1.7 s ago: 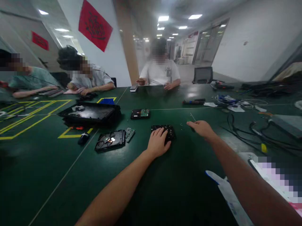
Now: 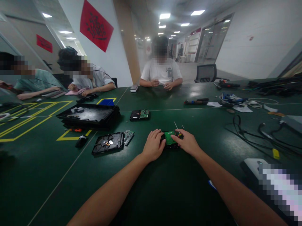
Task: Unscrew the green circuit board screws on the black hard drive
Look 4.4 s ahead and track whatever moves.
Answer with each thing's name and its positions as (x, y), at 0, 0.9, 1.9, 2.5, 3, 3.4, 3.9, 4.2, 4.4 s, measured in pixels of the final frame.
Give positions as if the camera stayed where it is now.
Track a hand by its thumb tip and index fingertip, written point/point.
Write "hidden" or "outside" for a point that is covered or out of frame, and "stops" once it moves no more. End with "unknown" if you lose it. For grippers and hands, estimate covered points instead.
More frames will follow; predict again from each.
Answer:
yellow and black screwdriver: (179, 132) (189, 130) (187, 131) stops
left hand: (164, 140)/(165, 134) (178, 154)/(179, 140) (175, 152)/(178, 140) (175, 152)/(177, 141) (175, 152)/(177, 140) (176, 151)/(174, 139) (163, 137)/(162, 131) stops
right hand: (173, 136)/(174, 132) (189, 131)/(186, 126) (187, 132)/(184, 126) (186, 131)/(184, 128) (186, 131)/(186, 131) stops

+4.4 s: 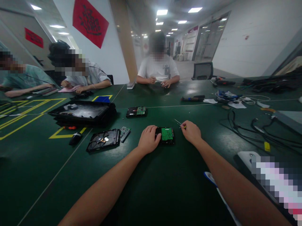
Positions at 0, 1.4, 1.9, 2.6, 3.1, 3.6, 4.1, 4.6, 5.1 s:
black hard drive: (162, 136) (161, 138) (162, 134) (160, 130) (159, 130) (154, 130) (159, 137) (171, 149) (171, 149)
green circuit board: (167, 134) (169, 138) (168, 137) (164, 135) (161, 135) (151, 134) (153, 138) (162, 148) (163, 148)
yellow and black screwdriver: (182, 125) (178, 132) (179, 132) (179, 131) (178, 131) (180, 131) (180, 126) (174, 134) (173, 137)
left hand: (160, 134)/(159, 127) (177, 154)/(165, 132) (168, 147)/(165, 130) (169, 141)/(163, 130) (167, 140)/(163, 136) (155, 140)/(152, 132) (155, 148)/(155, 134) (159, 149)/(164, 139) (160, 151)/(165, 143)
right hand: (182, 125)/(182, 126) (177, 134)/(174, 134) (178, 135)/(176, 134) (178, 133)/(177, 133) (177, 132)/(179, 132) (178, 132)/(179, 130) (177, 127)/(177, 128) (170, 137)/(170, 138) (168, 139)/(168, 140)

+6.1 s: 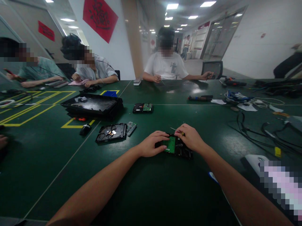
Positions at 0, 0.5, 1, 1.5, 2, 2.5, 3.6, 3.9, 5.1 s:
black hard drive: (178, 147) (178, 147) (178, 147) (178, 148) (177, 147) (177, 147) (177, 146) (177, 145) (173, 136)
green circuit board: (170, 145) (170, 145) (170, 145) (170, 146) (169, 146) (170, 145) (169, 145) (169, 145) (166, 137)
yellow and black screwdriver: (181, 132) (180, 136) (180, 134) (179, 136) (178, 134) (178, 135) (186, 125) (190, 123) (197, 117)
left hand: (166, 148)/(172, 139) (167, 148)/(172, 139) (166, 148)/(172, 140) (167, 149)/(172, 139) (166, 149)/(172, 139) (167, 149)/(172, 139) (167, 157)/(171, 141) (168, 156)/(171, 139) (168, 147)/(164, 129)
right hand: (176, 133)/(176, 135) (174, 136)/(175, 138) (174, 136)/(176, 137) (174, 135)/(175, 137) (174, 136)/(176, 137) (175, 135)/(176, 138) (185, 129)/(185, 124) (187, 123)/(188, 122) (192, 118)/(201, 109)

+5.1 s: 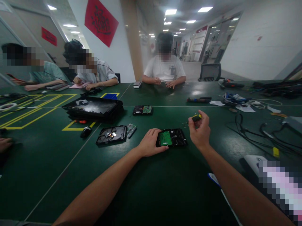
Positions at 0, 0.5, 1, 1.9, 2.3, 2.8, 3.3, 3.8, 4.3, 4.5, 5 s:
yellow and black screwdriver: (195, 119) (189, 109) (183, 105) (176, 111) (177, 115) (176, 117) (175, 118) (172, 119) stops
left hand: (167, 148)/(163, 131) (170, 140)/(166, 129) (169, 147)/(167, 131) stops
right hand: (190, 120)/(199, 110) (185, 111)/(191, 101) (178, 106)/(182, 99) (172, 113)/(174, 108) (175, 117)/(175, 114) (174, 119)/(173, 116) (173, 119)/(172, 117) (170, 116)/(167, 114) (170, 115)/(167, 117) (172, 114)/(170, 116) (172, 113)/(171, 117)

